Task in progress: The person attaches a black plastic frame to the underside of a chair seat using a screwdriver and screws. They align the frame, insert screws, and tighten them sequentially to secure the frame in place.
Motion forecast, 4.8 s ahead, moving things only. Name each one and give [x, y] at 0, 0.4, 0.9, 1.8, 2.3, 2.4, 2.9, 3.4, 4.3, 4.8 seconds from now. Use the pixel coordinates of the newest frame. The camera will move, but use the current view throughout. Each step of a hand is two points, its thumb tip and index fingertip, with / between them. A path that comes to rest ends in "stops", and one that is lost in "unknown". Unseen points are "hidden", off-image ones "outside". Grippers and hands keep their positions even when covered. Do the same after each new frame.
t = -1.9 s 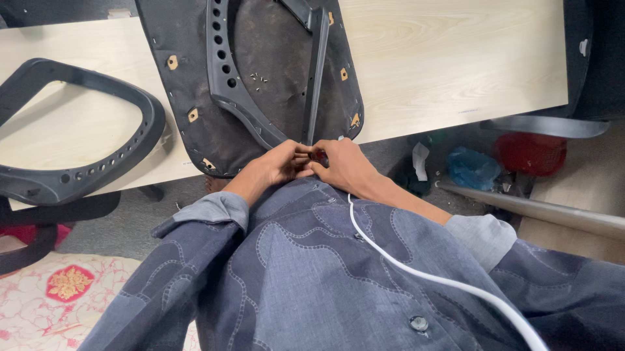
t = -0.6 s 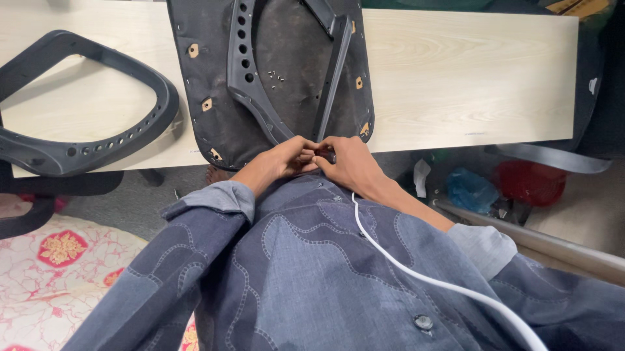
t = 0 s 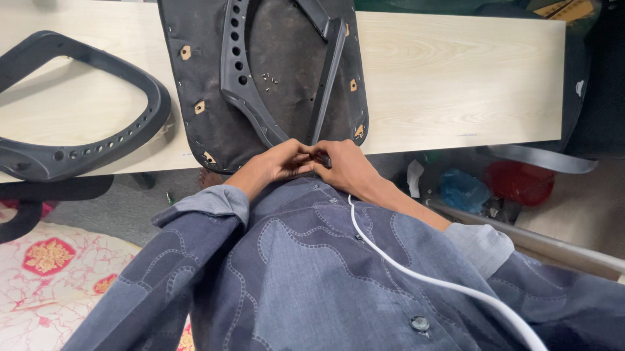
screwdriver with dark red handle: [320, 158] [320, 156] [331, 154] [341, 151] [341, 151] [341, 151] [339, 150] [340, 149] [337, 144] [338, 140]
left hand: [311, 149]/[318, 156] [313, 146]/[314, 154] [301, 157]/[307, 160] [294, 151]/[296, 148] [297, 148]/[299, 147] [297, 148]/[300, 145] [296, 154]/[298, 146] [296, 160]/[293, 153] [265, 97]/[261, 86] [233, 95]/[202, 76]
right hand: [315, 165]/[313, 150] [324, 164]/[309, 146] [331, 159]/[324, 146] [340, 159]/[335, 141] [339, 159]/[335, 141] [338, 159]/[335, 141] [338, 160]/[335, 141] [339, 158]/[335, 140] [337, 152]/[332, 135] [336, 149]/[331, 131]

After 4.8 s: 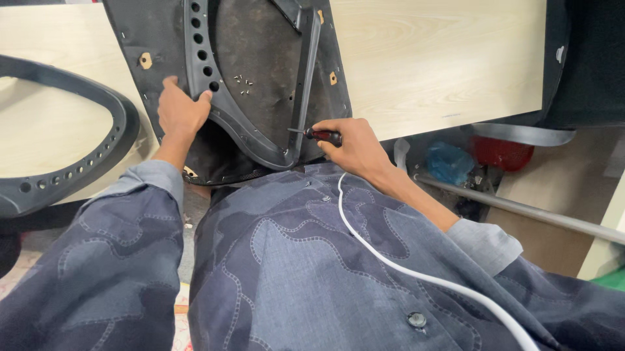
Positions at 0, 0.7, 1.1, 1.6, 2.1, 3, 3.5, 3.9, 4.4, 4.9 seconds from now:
black plastic armrest frame with holes: [198, 39] [181, 63] [191, 92] [224, 126] [224, 123] [223, 124] [224, 124] [223, 124] [222, 128] [225, 129]
screwdriver with dark red handle: [321, 135] [320, 133] [319, 135] [316, 137] [315, 136] [313, 136] [312, 136] [303, 132] [295, 132] [295, 128]
left hand: [207, 94]/[171, 76] [222, 117]/[227, 119] [254, 137]/[261, 138] [301, 154]/[304, 162] [271, 150]/[258, 159] [272, 150]/[253, 156] [272, 150]/[253, 158] [272, 150]/[252, 155] [292, 137]/[284, 107] [302, 139]/[293, 128]
right hand: [320, 144]/[314, 126] [321, 143]/[313, 125] [320, 145]/[314, 127] [313, 145]/[309, 126] [313, 144]/[309, 126] [315, 143]/[305, 132] [315, 143]/[304, 131] [319, 136]/[298, 133] [313, 134]/[292, 134] [298, 142]/[292, 123]

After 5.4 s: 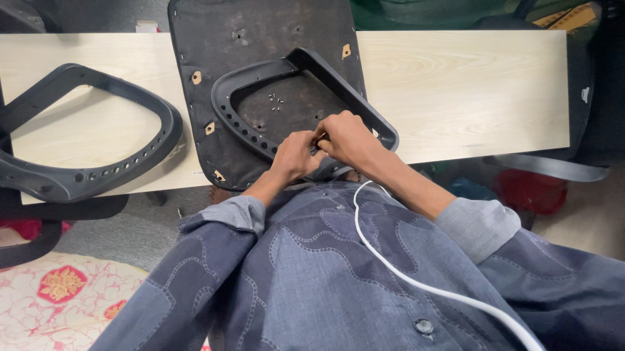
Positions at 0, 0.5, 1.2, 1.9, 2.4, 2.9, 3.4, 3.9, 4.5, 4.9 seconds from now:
screwdriver with dark red handle: [321, 141] [329, 137] [330, 143] [326, 143] [331, 134] [326, 138] [327, 136] [334, 135] [330, 140] [329, 134]
left hand: [325, 152]/[320, 144] [324, 153]/[323, 139] [327, 155]/[328, 140] [329, 153]/[327, 141] [328, 150]/[323, 136] [326, 150]/[322, 139] [329, 150]/[327, 132] [329, 151]/[327, 139] [331, 152]/[329, 139] [327, 150]/[320, 136]
right hand: [322, 143]/[319, 135] [319, 146]/[324, 134] [335, 149]/[327, 136] [335, 153]/[322, 143] [328, 141]/[327, 128] [329, 146]/[319, 133] [329, 141]/[321, 128] [329, 140]/[339, 132] [334, 149]/[326, 135] [330, 142]/[324, 129]

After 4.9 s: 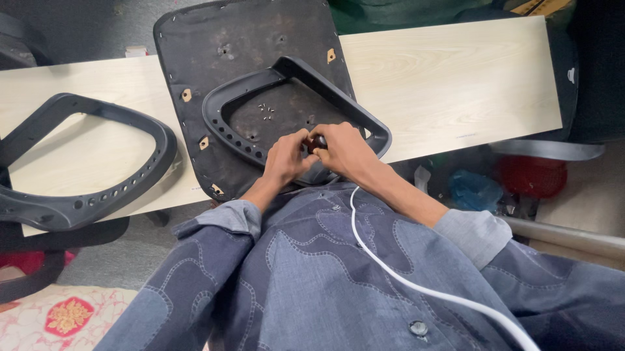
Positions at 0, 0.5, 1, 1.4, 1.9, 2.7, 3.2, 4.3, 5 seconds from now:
left hand: [317, 157]/[309, 144] [317, 157]/[315, 145] [319, 156]/[312, 145] [319, 157]/[316, 144] [319, 159]/[314, 147] [321, 159]/[315, 148] [319, 160]/[313, 148] [290, 182]/[297, 162] [292, 186]/[294, 156]
right hand: [319, 149]/[312, 138] [316, 153]/[311, 140] [318, 156]/[313, 141] [318, 155]/[315, 143] [324, 154]/[310, 145] [323, 157]/[312, 147] [319, 152]/[316, 141] [314, 147]/[316, 143] [307, 141]/[318, 133]

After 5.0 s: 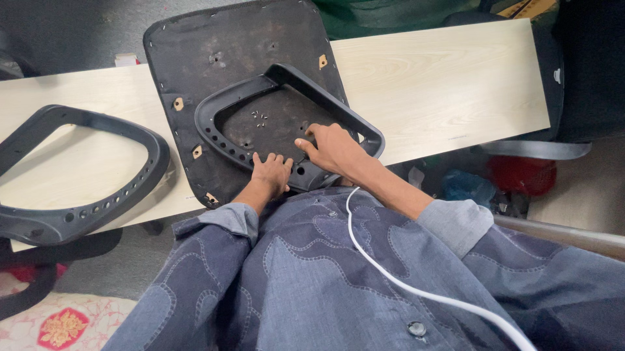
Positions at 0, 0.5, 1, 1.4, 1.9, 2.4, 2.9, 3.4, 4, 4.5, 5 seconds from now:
right hand: [301, 144]/[312, 136] [315, 157]/[309, 139] [316, 153]/[310, 140] [303, 153]/[313, 146] [316, 157]/[305, 138] [316, 153]/[306, 138] [307, 150]/[307, 144] [295, 154]/[303, 143] [309, 163]/[304, 148] [313, 155]/[306, 142] [311, 152]/[316, 142]

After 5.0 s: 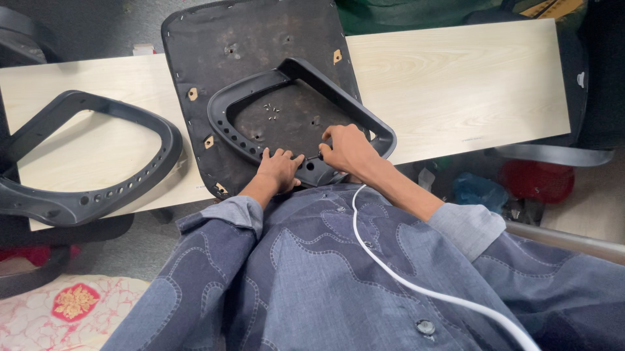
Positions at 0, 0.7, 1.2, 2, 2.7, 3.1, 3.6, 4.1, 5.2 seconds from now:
right hand: [322, 148]/[328, 138] [320, 149]/[325, 140] [319, 152]/[329, 142] [322, 155]/[322, 140] [325, 153]/[315, 137] [320, 149]/[325, 139] [316, 153]/[326, 141] [326, 159]/[323, 142] [332, 154]/[329, 143]

